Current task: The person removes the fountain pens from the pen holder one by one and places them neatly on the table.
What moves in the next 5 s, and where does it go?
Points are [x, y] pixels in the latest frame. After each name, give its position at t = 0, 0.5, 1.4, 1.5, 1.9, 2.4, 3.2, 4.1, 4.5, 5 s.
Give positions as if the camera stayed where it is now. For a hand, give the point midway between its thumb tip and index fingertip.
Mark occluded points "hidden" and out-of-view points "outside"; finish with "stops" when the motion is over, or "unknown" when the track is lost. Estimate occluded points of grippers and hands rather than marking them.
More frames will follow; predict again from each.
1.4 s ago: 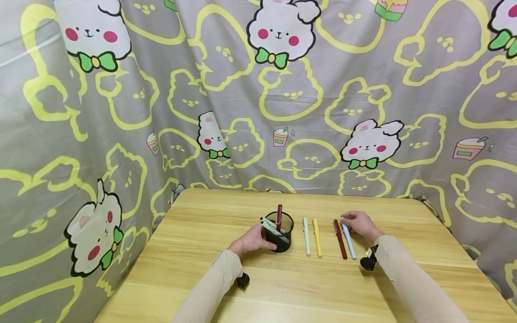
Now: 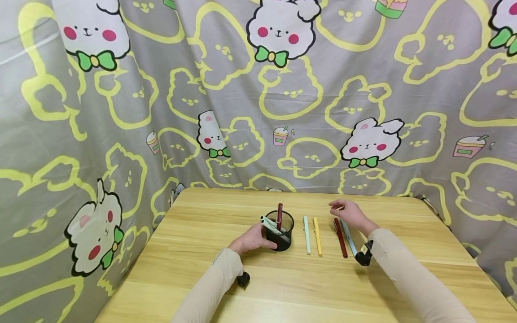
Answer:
dark red fountain pen: [279, 219] [279, 219] [279, 218] [279, 218] [281, 218] [290, 206] [323, 213] [328, 232] [328, 235] [327, 237]
right hand: [331, 209] [294, 204] [279, 208] [279, 208] [282, 205] [299, 190] [328, 191] [328, 211] [325, 216] [324, 219]

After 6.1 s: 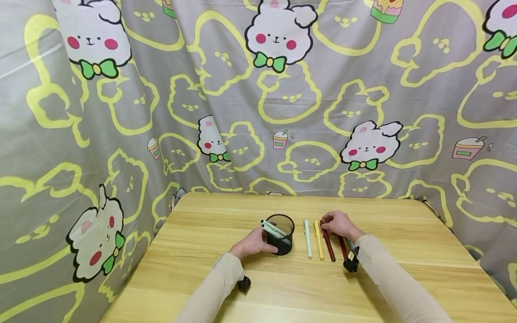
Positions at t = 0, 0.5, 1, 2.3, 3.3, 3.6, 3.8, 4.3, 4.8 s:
dark red fountain pen: [328, 241] [317, 236] stops
pale green fountain pen: [275, 230] [275, 230] [275, 230] [275, 230] [268, 226] [267, 225] [267, 226] [278, 226] [291, 217]
right hand: [323, 225] [324, 219] [313, 217] [271, 231] [270, 233] [268, 232] [267, 232] [277, 224] [296, 205]

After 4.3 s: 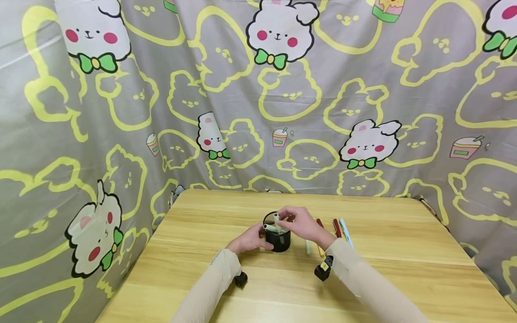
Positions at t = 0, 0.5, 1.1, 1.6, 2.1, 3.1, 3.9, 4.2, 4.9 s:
pale green fountain pen: [278, 223] [291, 214] [317, 194] [337, 196] [355, 210] [364, 234] stops
right hand: [277, 221] [296, 203] [328, 183] [348, 183] [361, 191] [363, 214] [357, 221] stops

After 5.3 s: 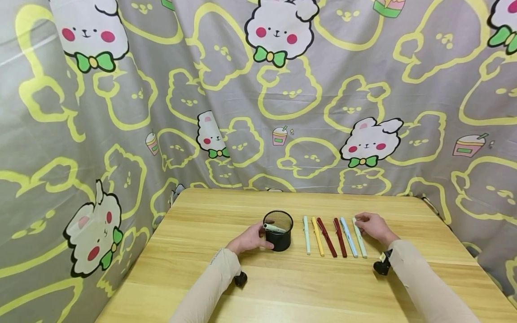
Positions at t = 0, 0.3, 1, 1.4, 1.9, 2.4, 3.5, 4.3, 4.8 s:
pale green fountain pen: [359, 237] [359, 237] [348, 238] stops
right hand: [357, 222] [358, 221] [353, 215] [326, 213] [315, 218] [312, 216] [289, 224] [275, 231] [274, 233]

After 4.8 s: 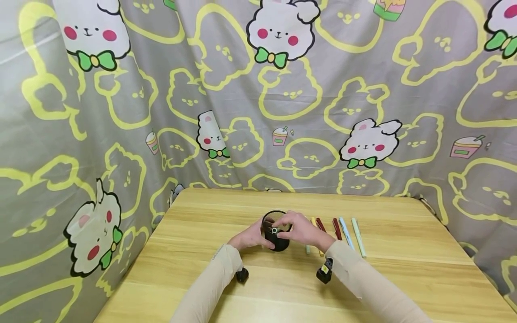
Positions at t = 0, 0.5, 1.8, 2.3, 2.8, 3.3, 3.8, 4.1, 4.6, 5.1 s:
pale green fountain pen: [276, 231] [281, 231] [292, 210] [317, 203] [347, 210] [365, 220] [370, 230] [369, 236] stops
right hand: [275, 233] [279, 235] [301, 200] [328, 185] [350, 189] [363, 197] [366, 211] [366, 219] [363, 221] [363, 222]

